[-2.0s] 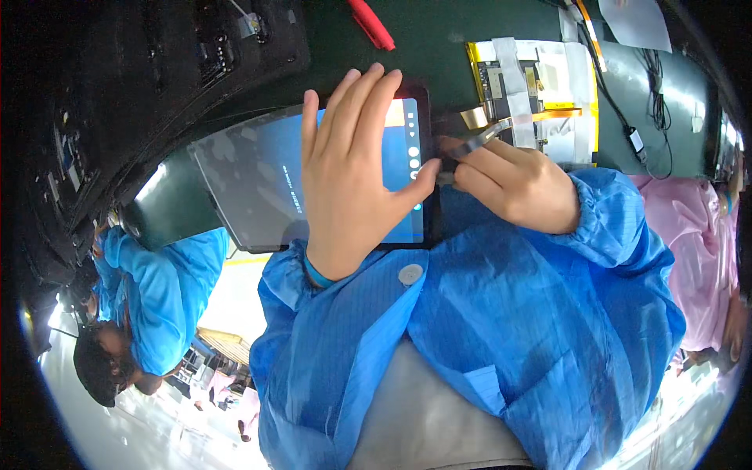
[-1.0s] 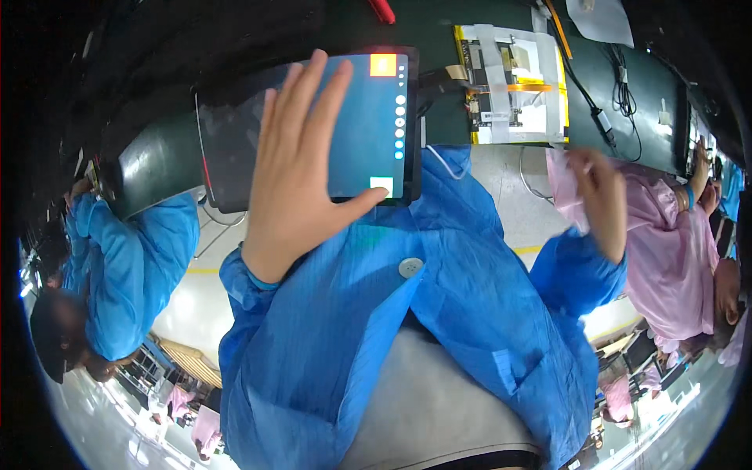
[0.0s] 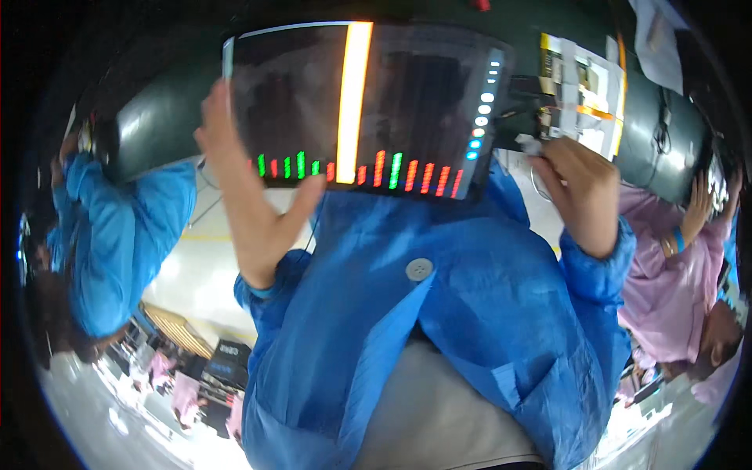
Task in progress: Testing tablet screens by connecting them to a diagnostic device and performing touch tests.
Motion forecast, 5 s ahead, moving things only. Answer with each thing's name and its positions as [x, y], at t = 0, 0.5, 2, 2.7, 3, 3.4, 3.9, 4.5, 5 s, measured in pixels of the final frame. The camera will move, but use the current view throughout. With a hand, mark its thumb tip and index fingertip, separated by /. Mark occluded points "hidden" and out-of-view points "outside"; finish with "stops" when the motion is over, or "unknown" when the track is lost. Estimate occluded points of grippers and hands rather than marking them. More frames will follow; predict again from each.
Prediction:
tablet screen assembly: [367, 106] [366, 108] [370, 107] [370, 107] [351, 110] [359, 113] [377, 108] [370, 107] [365, 105]
black cable with silver connector: [535, 146] [557, 164] [545, 159] [551, 161] [554, 163] [554, 166] [577, 186] [546, 165] [542, 156]
left hand: [324, 169]/[236, 88] [237, 117]/[220, 73] [224, 135]/[187, 96] [410, 112]/[403, 10] [485, 125]/[484, 34] [483, 110]/[493, 47] [473, 127]/[503, 29] [284, 106]/[217, 55] [258, 117]/[233, 63]
right hand: [530, 166]/[545, 158] [516, 161]/[530, 155] outside [584, 65]/[598, 46] [520, 157]/[522, 142] [522, 164]/[519, 143] [539, 184]/[551, 179] [507, 157]/[520, 145] [504, 161]/[514, 141]

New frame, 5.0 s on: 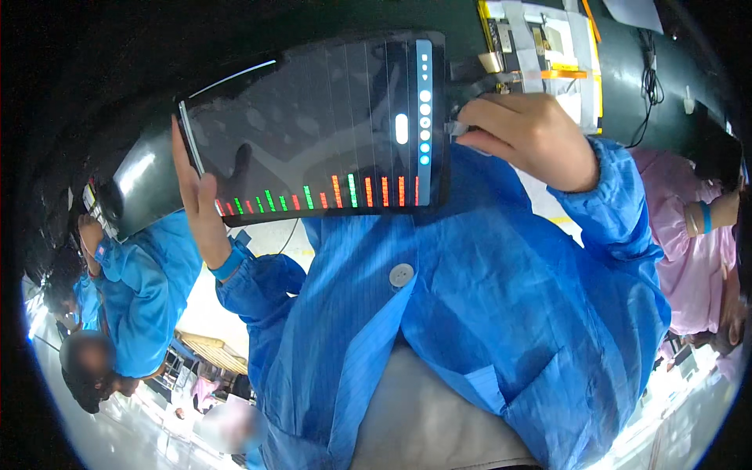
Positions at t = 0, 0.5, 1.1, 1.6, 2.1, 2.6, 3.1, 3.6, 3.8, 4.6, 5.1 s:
tablet screen assembly: [315, 127] [319, 134] [329, 115] [329, 115] [329, 115] [306, 124] [310, 132] [308, 123] [306, 120] [323, 110] [323, 110]
black cable with silver connector: [517, 132] [525, 130] [535, 127] [535, 127] [535, 127] [515, 132] [527, 148] [569, 64] [602, 83] stops
left hand: [208, 174]/[183, 126] [187, 179]/[178, 128] [177, 221]/[160, 177] [160, 203]/[143, 163] [265, 139]/[203, 83] [427, 129]/[421, 20] [423, 135]/[416, 23] [419, 225]/[455, 179] [423, 207]/[445, 171] [523, 64]/[507, 65] [473, 57]/[504, 25]
right hand: [467, 149]/[473, 125] [535, 130]/[529, 102] unknown

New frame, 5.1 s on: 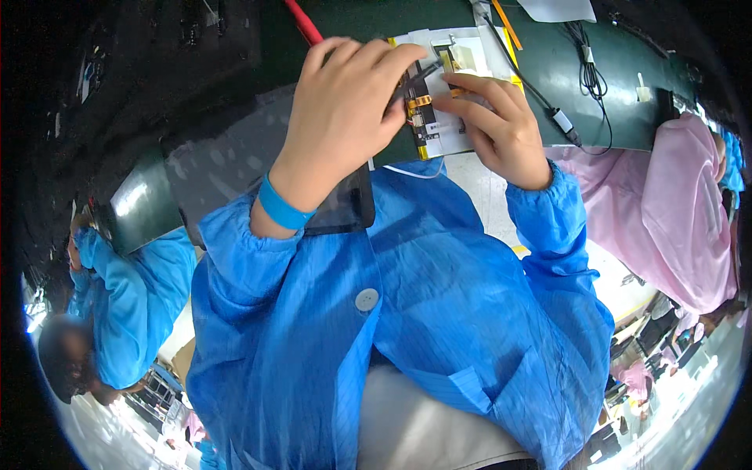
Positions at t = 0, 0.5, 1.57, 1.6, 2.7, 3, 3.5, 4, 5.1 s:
tablet screen assembly: [264, 153] [261, 170] [251, 180] [256, 174] [279, 153] [272, 156] [269, 158] [272, 160] [276, 146]
red pen: [303, 21] [303, 21] [303, 21] [303, 21] [390, 50] [422, 175] [427, 219] [412, 228] [366, 1]
left hand: [394, 91]/[416, 55] [300, 218]/[278, 153] [274, 135]/[287, 97] [282, 126]/[295, 87] [275, 223]/[208, 153] [274, 220]/[189, 165] [246, 232]/[155, 181] [221, 216]/[162, 176] [207, 190]/[172, 156]
right hand: [472, 125]/[443, 105] [409, 179]/[377, 152] [299, 184]/[242, 157] [302, 176]/[246, 144] [439, 44]/outside [397, 132]/[408, 111] [369, 151]/[395, 169] [365, 152]/[388, 171] outside

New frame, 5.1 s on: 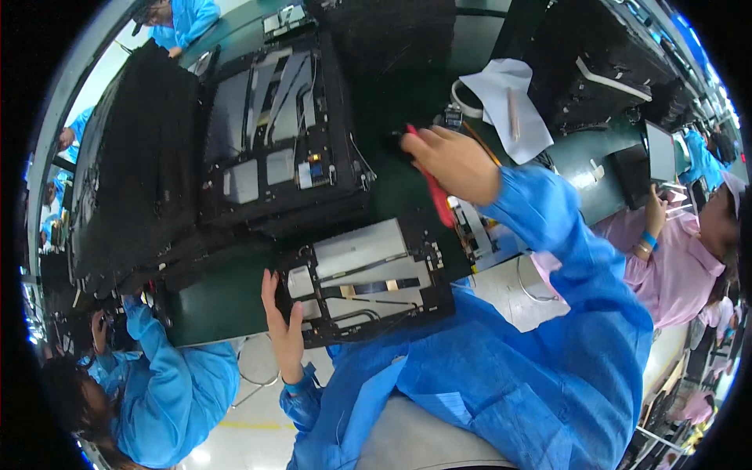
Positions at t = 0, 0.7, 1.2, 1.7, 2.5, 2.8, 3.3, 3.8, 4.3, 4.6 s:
tablet screen assembly: [362, 280] [361, 281] [361, 281] [361, 281] [364, 282] [372, 290] [540, 153] [433, 10] [414, 51] [399, 43]
red pen: [431, 179] [387, 160] stops
left hand: [301, 308]/[272, 274] outside/[93, 404] unknown
right hand: [420, 160]/[415, 149] [676, 401]/[598, 421] [639, 323]/[540, 282] [521, 87]/[495, 61] [458, 270]/[448, 237] [458, 287]/[463, 249] [630, 140]/[637, 123] outside [449, 33]/[456, 40] [394, 11]/[386, 15]

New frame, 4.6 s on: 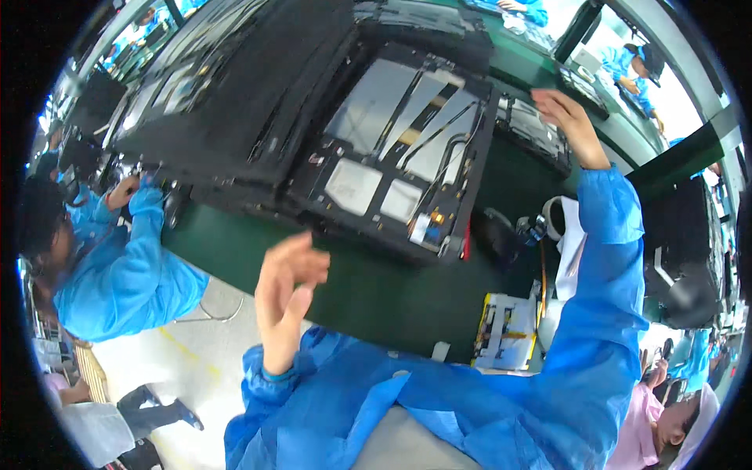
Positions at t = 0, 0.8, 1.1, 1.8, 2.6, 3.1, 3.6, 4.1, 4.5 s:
tablet screen assembly: [399, 147] [425, 156] [404, 290] [376, 316] [383, 308] [380, 313] [369, 309] [364, 311] [385, 378]
black foam sheet: hidden hidden [426, 392] hidden hidden hidden hidden hidden [385, 299]
left hand: [308, 285]/[307, 242] [391, 294]/[294, 193] [316, 375]/[279, 233] [306, 303]/[303, 258] [357, 329]/[373, 306] [299, 288]/[304, 256] [289, 262]/[286, 236] [248, 267]/[255, 258] [236, 397]/[244, 394]
right hand: [551, 104]/[540, 99] [554, 83]/[542, 81] [606, 261]/[591, 248] [443, 368]/[466, 338] [414, 347]/[417, 324] [446, 349]/[446, 337] [431, 354]/[434, 341] [431, 391]/[411, 371] [496, 326]/[457, 318]

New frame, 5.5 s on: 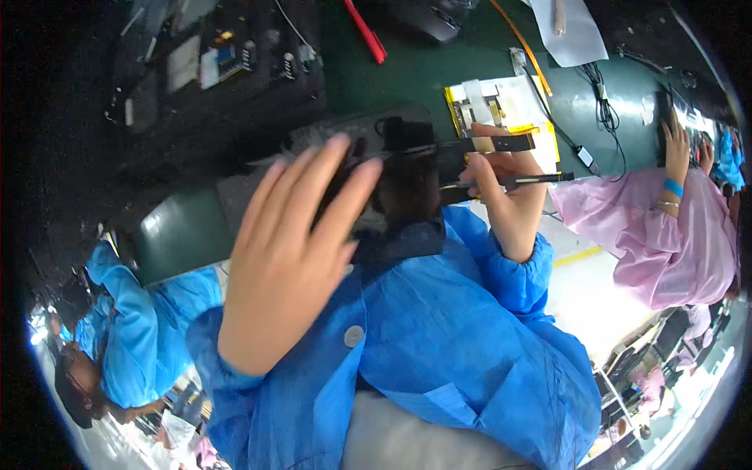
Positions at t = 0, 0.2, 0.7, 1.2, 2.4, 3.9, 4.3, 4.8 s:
left hand: [328, 236]/[364, 165] [424, 142]/[433, 109] [464, 149]/[458, 145] [436, 145]/[428, 149] [447, 145]/[434, 141] [460, 158]/[456, 156] stops
right hand: [470, 159]/[476, 129] [489, 168]/[484, 137] [505, 166]/[512, 129] [503, 160]/[503, 132] [507, 181]/[509, 169] [501, 174]/[489, 154] [497, 186]/[483, 158] [494, 184]/[483, 158]

